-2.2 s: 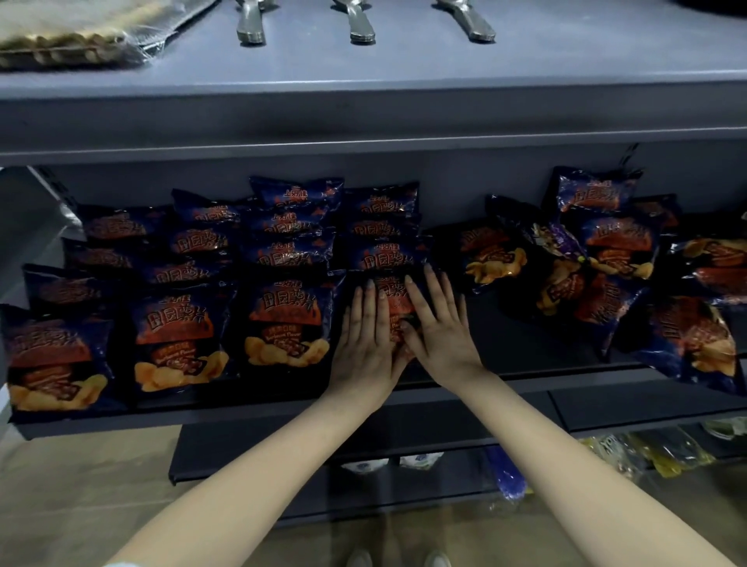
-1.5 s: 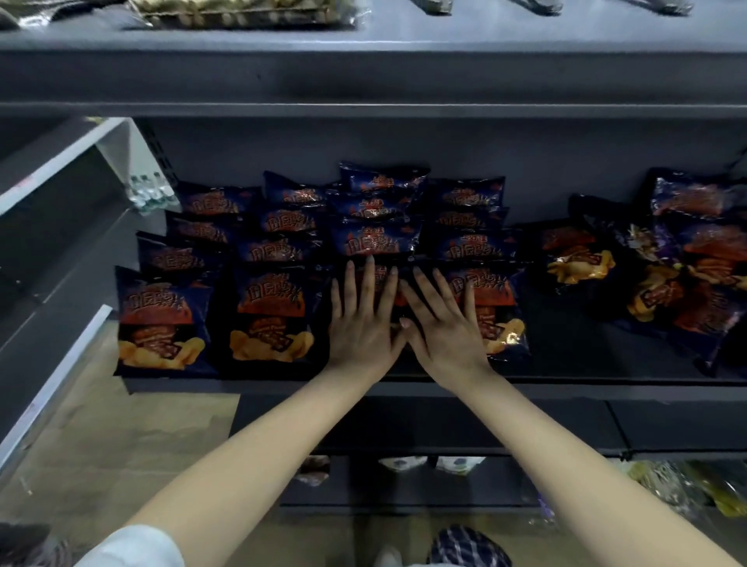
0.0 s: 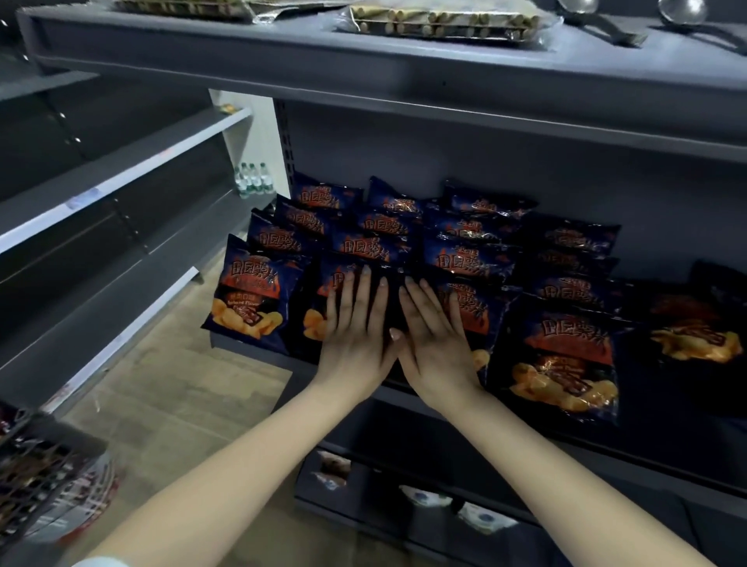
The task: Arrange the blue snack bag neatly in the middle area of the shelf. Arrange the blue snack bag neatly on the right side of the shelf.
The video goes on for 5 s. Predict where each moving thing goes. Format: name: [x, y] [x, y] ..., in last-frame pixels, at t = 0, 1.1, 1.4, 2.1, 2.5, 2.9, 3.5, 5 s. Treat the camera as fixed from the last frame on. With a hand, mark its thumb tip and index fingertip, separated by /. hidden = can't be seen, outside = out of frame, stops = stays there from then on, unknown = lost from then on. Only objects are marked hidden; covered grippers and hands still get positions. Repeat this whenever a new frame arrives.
blue snack bag: [691, 327] [691, 327] [691, 327] [691, 327] [691, 327] outside [742, 356] [683, 288]
left hand: [392, 326]/[379, 279] outside outside outside outside outside [726, 358]/[712, 343] [701, 429]/[686, 392]
right hand: [394, 324]/[406, 286] outside outside outside outside outside outside [718, 303]/[706, 285]

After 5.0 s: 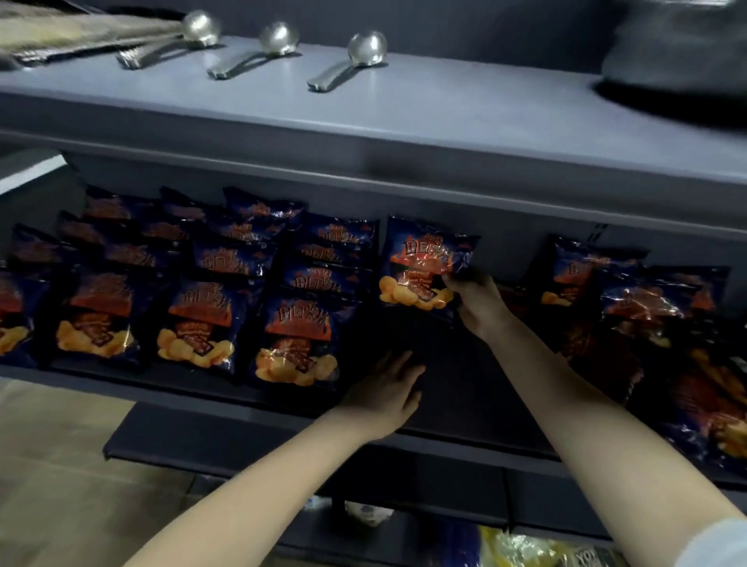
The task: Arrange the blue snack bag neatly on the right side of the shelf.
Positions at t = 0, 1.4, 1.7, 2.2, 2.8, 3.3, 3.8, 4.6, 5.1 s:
blue snack bag: [423, 269] [421, 263] [412, 262] [414, 254] stops
blue snack bag: [718, 345] [718, 345] [718, 345] [718, 345] [718, 345] outside outside [609, 315] [440, 319]
left hand: [420, 386]/[422, 357] [417, 389]/[423, 359] [418, 389]/[423, 359] [442, 372]/[443, 340] [576, 357]/[589, 309] [712, 396]/[735, 327] [706, 408]/[738, 356] [595, 314]/[588, 259] [439, 331]/[440, 298]
right hand: [441, 279]/[441, 265] [433, 270]/[450, 261] [427, 275]/[455, 261] [487, 272]/[506, 236] [629, 362]/[624, 321] outside [744, 411]/outside [644, 301]/[659, 264] [457, 292]/[456, 250]

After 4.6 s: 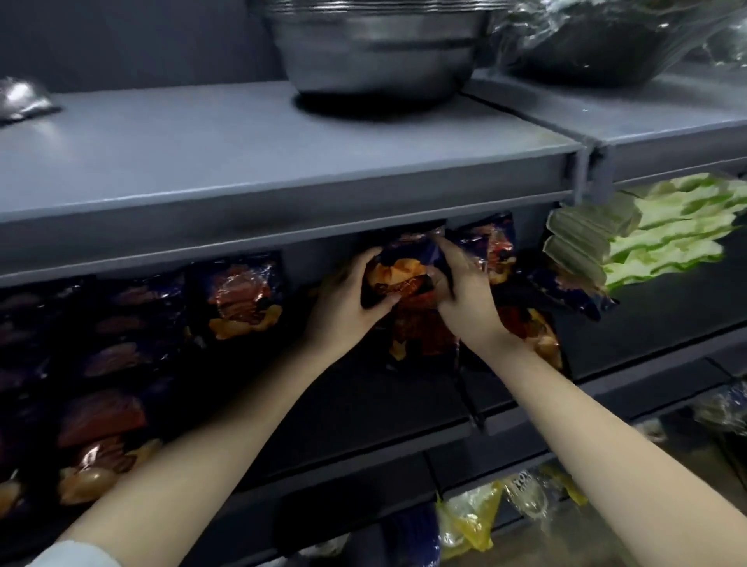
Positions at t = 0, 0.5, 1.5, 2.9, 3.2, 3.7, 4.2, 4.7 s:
blue snack bag: [409, 292] [265, 352] [247, 323] [288, 379] [290, 362] [261, 326] [233, 322] [236, 321]
left hand: [399, 296]/[378, 247] [257, 369]/[252, 333] [224, 328]/[246, 331] [260, 348]/[259, 338] [261, 347]/[252, 329] [259, 407]/[263, 380] [283, 430]/[284, 398] [286, 432]/[285, 399]
right hand: [432, 269]/[432, 234] [267, 321]/[253, 278] [268, 344]/[267, 332] [297, 377]/[300, 347] [299, 356]/[302, 337] [284, 323]/[280, 305] [270, 333]/[256, 302] [267, 317]/[275, 296]

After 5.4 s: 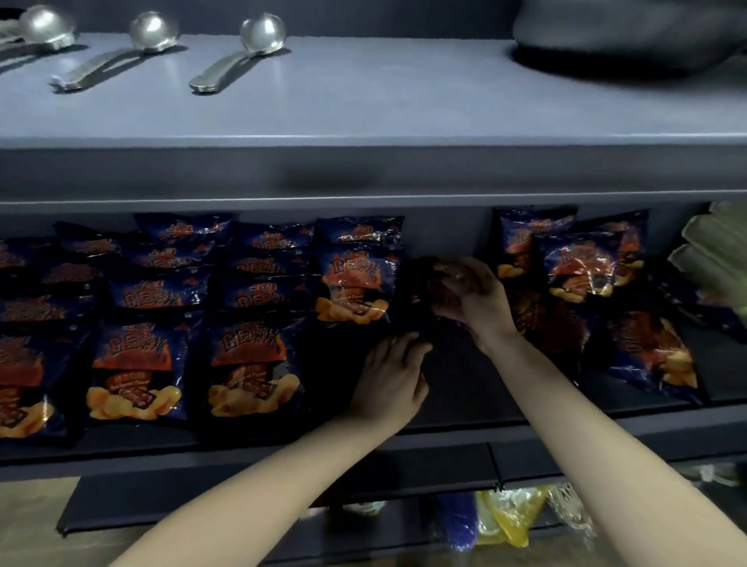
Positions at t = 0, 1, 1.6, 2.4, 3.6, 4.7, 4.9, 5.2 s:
blue snack bag: [651, 351] [677, 342] [670, 341] [664, 301] [410, 296] [397, 300] [376, 310] [361, 315]
left hand: [420, 376]/[426, 342] [630, 375]/[636, 337] [630, 378]/[648, 322] [600, 312]/[625, 290] [346, 268]/[335, 252] [389, 366]/[390, 342] [404, 406]/[404, 371] [404, 406]/[400, 365]
right hand: [453, 281]/[452, 258] [660, 355]/[674, 325] [641, 363]/[656, 329] [689, 295]/[676, 280] [410, 293]/[427, 265] [409, 303]/[413, 283] [394, 313]/[393, 291] [379, 319]/[383, 296]

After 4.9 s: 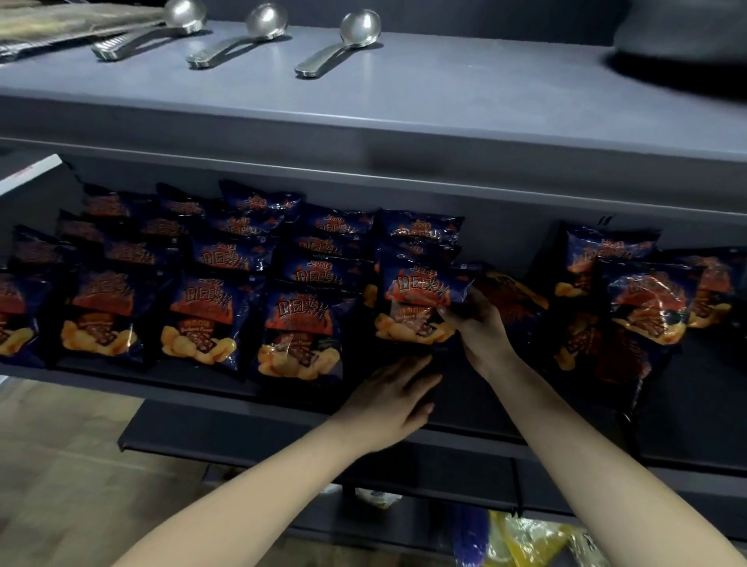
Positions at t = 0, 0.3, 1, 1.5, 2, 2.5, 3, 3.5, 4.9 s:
blue snack bag: [420, 304] [404, 306] [398, 306] [423, 296] stops
blue snack bag: [605, 351] [605, 351] [605, 351] [605, 351] [605, 351] [620, 364] [639, 358] [582, 375] [411, 310]
left hand: [433, 402]/[438, 369] [433, 402]/[435, 363] [434, 406]/[444, 379] [523, 376]/[541, 348] [613, 393]/[629, 330] [618, 404]/[625, 343] [619, 377]/[617, 317] [604, 345]/[609, 331] [403, 292]/[400, 275]
right hand: [437, 311]/[440, 289] [421, 314]/[429, 293] [429, 318]/[449, 299] [557, 329]/[570, 315] [632, 375]/[664, 358] [621, 383]/[648, 364] [672, 399]/[686, 359] [647, 365]/[621, 329] [428, 332]/[438, 296]

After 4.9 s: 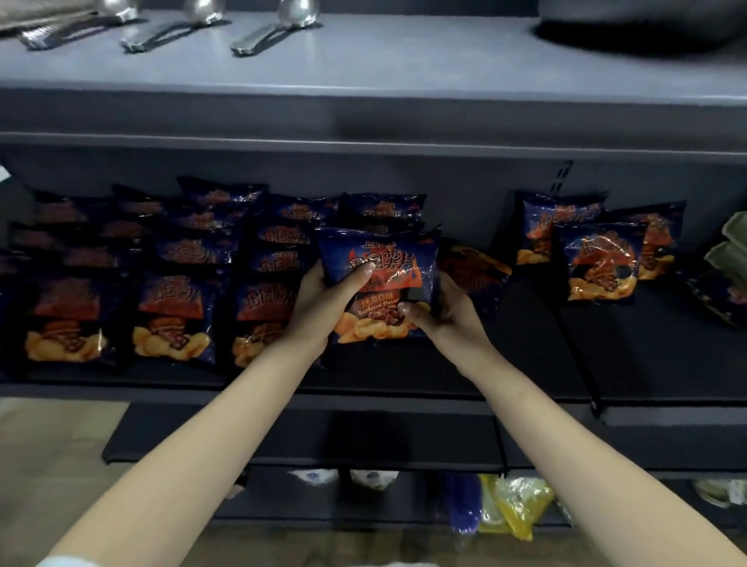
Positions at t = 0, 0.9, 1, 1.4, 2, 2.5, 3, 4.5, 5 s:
blue snack bag: [378, 284] [376, 314] [375, 313] [368, 310] [370, 317] stops
blue snack bag: [476, 275] [476, 275] [476, 275] [476, 275] [476, 275] [478, 269] [475, 270] [517, 300] [500, 293]
left hand: [369, 267]/[365, 251] [390, 410]/[399, 382] [388, 406]/[394, 375] [386, 395]/[390, 362] [467, 348]/[479, 320] [518, 305]/[501, 259] [503, 308]/[493, 263] [498, 326]/[489, 278] [474, 325]/[461, 271]
right hand: [397, 304]/[404, 269] [394, 337]/[415, 298] [393, 337]/[414, 300] [390, 332]/[408, 300] [485, 300]/[500, 279] [540, 328]/[549, 304] [555, 347]/[561, 324] [553, 302]/[565, 274] [510, 316]/[523, 285]

